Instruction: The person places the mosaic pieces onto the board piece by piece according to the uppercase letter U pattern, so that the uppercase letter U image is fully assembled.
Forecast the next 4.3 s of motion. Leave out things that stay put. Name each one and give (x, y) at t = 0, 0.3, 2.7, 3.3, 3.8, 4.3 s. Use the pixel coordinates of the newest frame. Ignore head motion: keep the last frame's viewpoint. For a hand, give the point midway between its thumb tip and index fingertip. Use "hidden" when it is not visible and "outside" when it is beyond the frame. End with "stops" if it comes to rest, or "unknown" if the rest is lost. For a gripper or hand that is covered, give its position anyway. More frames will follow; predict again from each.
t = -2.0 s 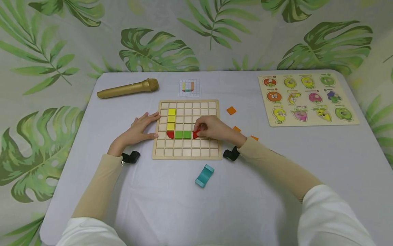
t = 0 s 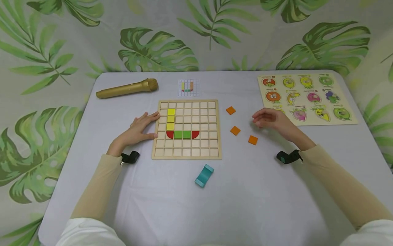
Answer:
orange square tile: (253, 140) (253, 140) (196, 126) stops
right hand: (256, 121) (256, 126) (198, 124) (198, 125) (200, 124) (217, 118)

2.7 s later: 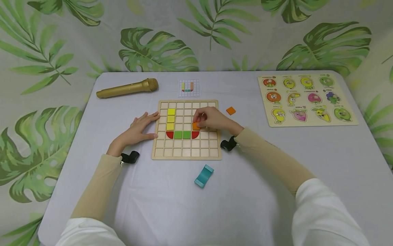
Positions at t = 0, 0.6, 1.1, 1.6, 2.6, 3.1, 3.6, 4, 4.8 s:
orange square tile: (235, 131) (235, 131) (235, 131) (235, 131) (235, 131) (236, 130) (230, 126) (214, 121) (196, 119)
right hand: (198, 124) (198, 125) (200, 124) (217, 118) (240, 125) (238, 129) (232, 123) (216, 118) (199, 116)

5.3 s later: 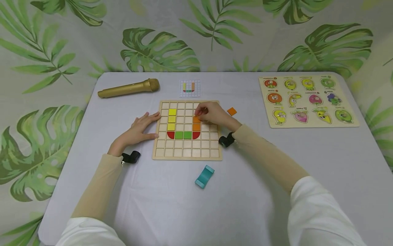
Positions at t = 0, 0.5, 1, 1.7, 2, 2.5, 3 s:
orange square tile: (232, 111) (232, 111) (232, 111) (232, 111) (233, 111) (217, 109) hidden
right hand: (200, 117) (219, 108) (236, 104) (235, 110) (235, 110) (220, 107) unknown

